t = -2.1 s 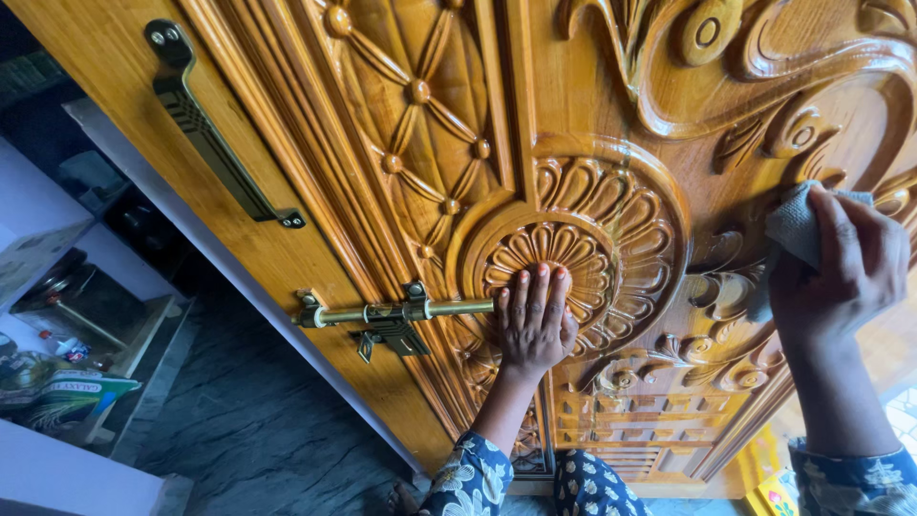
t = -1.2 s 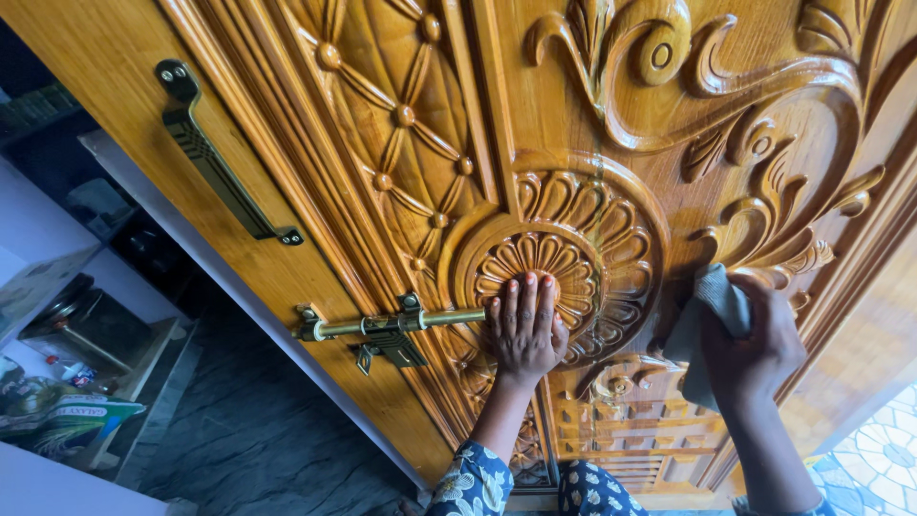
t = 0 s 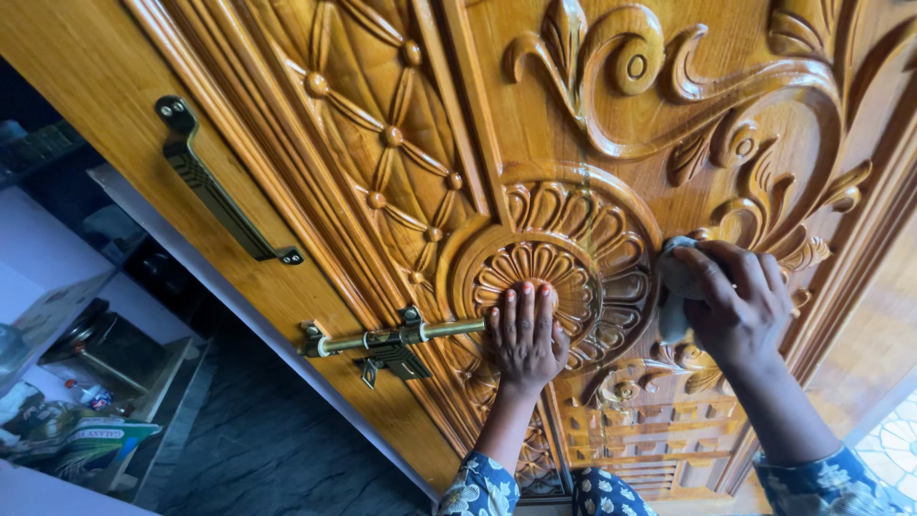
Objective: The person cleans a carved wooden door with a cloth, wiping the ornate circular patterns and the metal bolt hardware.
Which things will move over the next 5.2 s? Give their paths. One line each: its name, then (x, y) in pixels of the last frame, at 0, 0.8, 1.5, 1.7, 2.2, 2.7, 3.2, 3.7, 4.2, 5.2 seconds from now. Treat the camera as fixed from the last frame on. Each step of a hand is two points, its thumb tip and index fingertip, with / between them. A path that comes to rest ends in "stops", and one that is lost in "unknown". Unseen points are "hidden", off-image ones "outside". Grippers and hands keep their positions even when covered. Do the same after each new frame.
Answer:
gray-blue cleaning cloth: (679, 278) (696, 272) (670, 321) (670, 301) (661, 375) (703, 314) (674, 392) (728, 308) (699, 388) (802, 318)
right hand: (697, 277)/(683, 247) (703, 267)/(711, 246) (655, 330)/(669, 314) (673, 321)/(671, 286) (680, 365)/(682, 326) (719, 316)/(717, 291) (683, 384)/(695, 353) (745, 313)/(750, 284) (718, 398)/(730, 354) (809, 331)/(813, 308)

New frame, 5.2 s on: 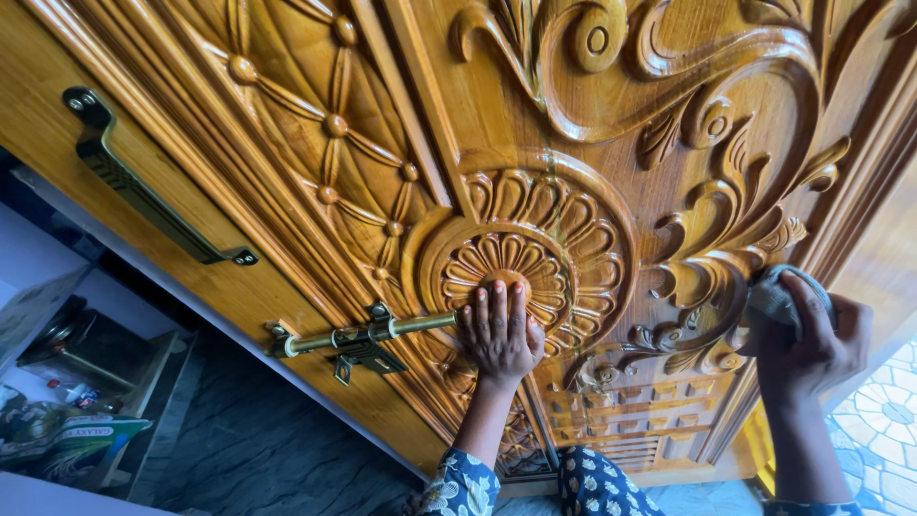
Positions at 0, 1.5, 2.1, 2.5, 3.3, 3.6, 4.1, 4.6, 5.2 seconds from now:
gray-blue cleaning cloth: (777, 301) (729, 361) (763, 344) (729, 333) (674, 397) (702, 358) (739, 388) (661, 382) (695, 382)
right hand: (784, 314)/(788, 291) (732, 365)/(750, 341) (774, 353)/(778, 335) (732, 336)/(742, 318) (672, 412)/(687, 375) (688, 374)/(729, 344) (760, 420)/(743, 381) (657, 411)/(670, 372) (700, 406)/(698, 371)

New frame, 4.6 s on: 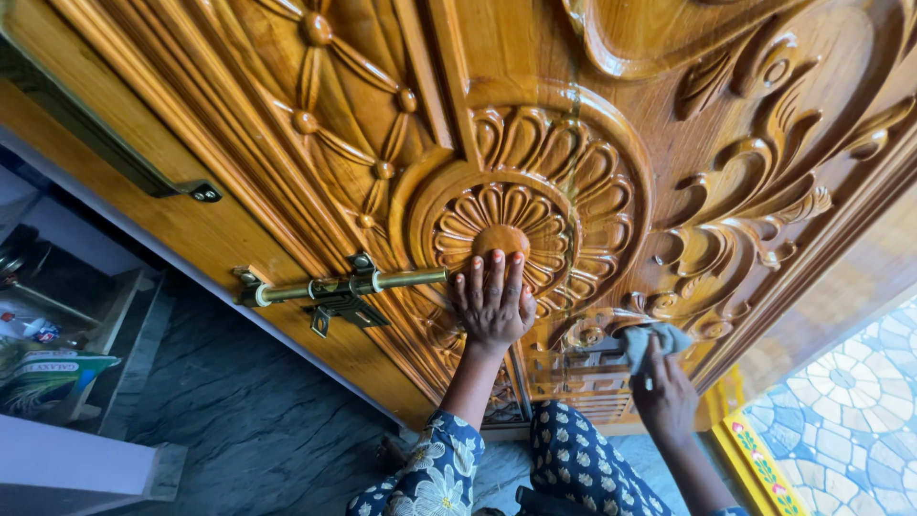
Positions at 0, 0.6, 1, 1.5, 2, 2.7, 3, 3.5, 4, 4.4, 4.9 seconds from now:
gray-blue cleaning cloth: (648, 345) (682, 347) (641, 336) (640, 316) (655, 361) (651, 350) (635, 344) (630, 351) (588, 348) (586, 364) (591, 351)
right hand: (641, 374)/(658, 336) (685, 370)/(687, 336) (642, 355)/(648, 323) (635, 330)/(647, 299) (660, 385)/(668, 347) (653, 371)/(654, 338) (639, 363)/(642, 326) (624, 371)/(632, 337) (599, 371)/(599, 329) (601, 380)/(589, 350) (607, 384)/(595, 339)

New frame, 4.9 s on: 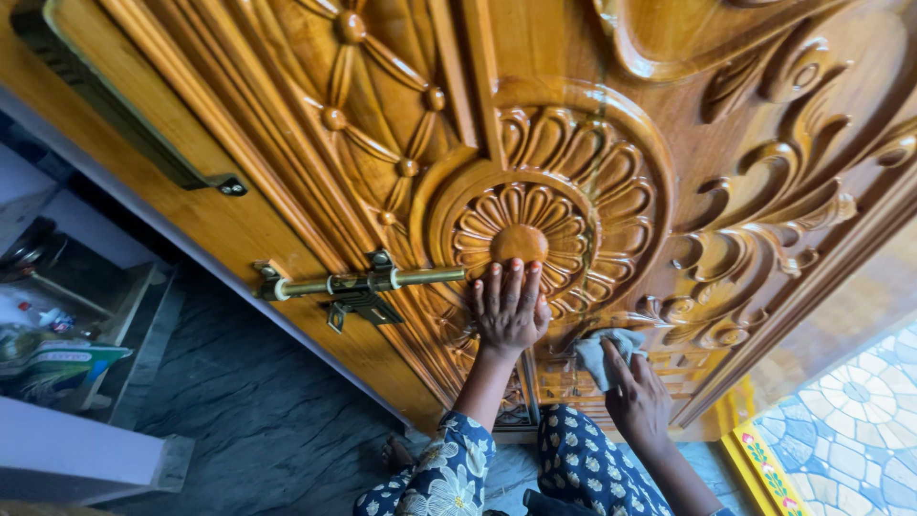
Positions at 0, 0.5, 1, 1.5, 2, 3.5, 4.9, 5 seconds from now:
gray-blue cleaning cloth: (602, 353) (609, 334) (575, 354) (539, 389) (573, 376) (647, 271) (682, 282) (706, 258)
left hand: (540, 296)/(535, 263) (541, 298)/(539, 264) (543, 301)/(541, 266) (540, 301)/(540, 267) (540, 301)/(540, 268) (535, 309)/(532, 276) (597, 228)/(612, 179) (598, 228)/(613, 183)
right hand: (617, 386)/(607, 341) (601, 362)/(621, 321) (586, 382)/(572, 341) (549, 416)/(541, 372) (579, 409)/(574, 368) (627, 290)/(642, 264) (673, 296)/(703, 264) (700, 273)/(725, 242)

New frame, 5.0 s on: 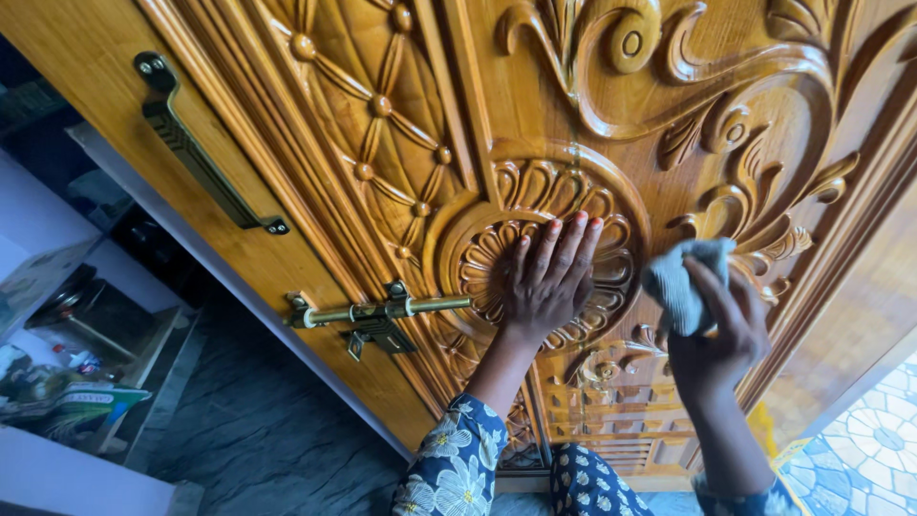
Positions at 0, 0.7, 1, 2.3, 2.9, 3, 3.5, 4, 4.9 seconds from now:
gray-blue cleaning cloth: (679, 284) (658, 319) (691, 266) (706, 293) (690, 338) (720, 309) (725, 327) (674, 373) (752, 293)
right hand: (677, 298)/(693, 270) (673, 324)/(675, 294) (675, 293)/(702, 258) (698, 302)/(700, 286) (703, 341)/(714, 312) (723, 320)/(733, 297) (739, 328)/(740, 305) (683, 387)/(687, 352) (745, 305)/(764, 292)

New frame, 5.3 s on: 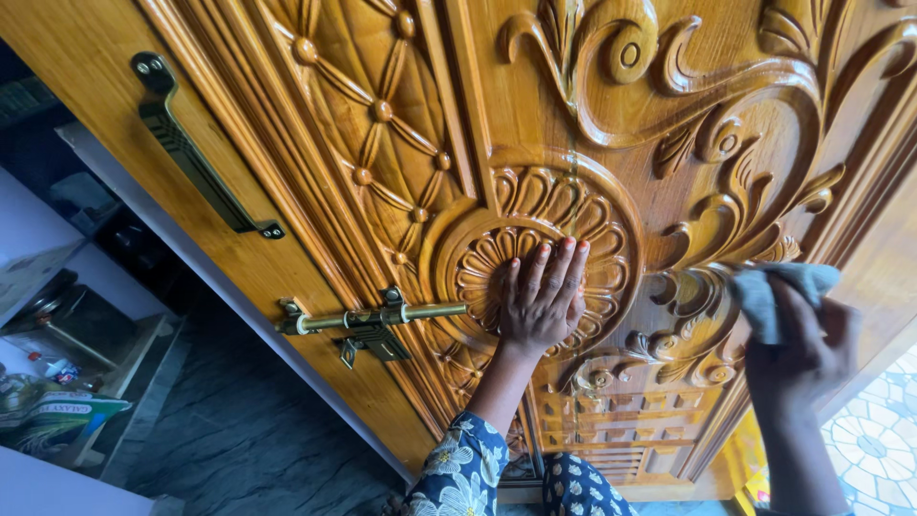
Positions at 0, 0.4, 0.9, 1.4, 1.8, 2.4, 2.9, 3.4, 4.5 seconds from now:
gray-blue cleaning cloth: (771, 292) (742, 261) (751, 126) (799, 248) (728, 245) (813, 298) (724, 287) (757, 277) (759, 303)
right hand: (765, 313)/(777, 294) (742, 276)/(751, 255) (764, 161)/(769, 118) (767, 245)/(785, 219) (726, 257)/(743, 231) (810, 261)/(803, 247) (722, 286)/(736, 267) (750, 281)/(761, 263) (730, 318)/(757, 298)

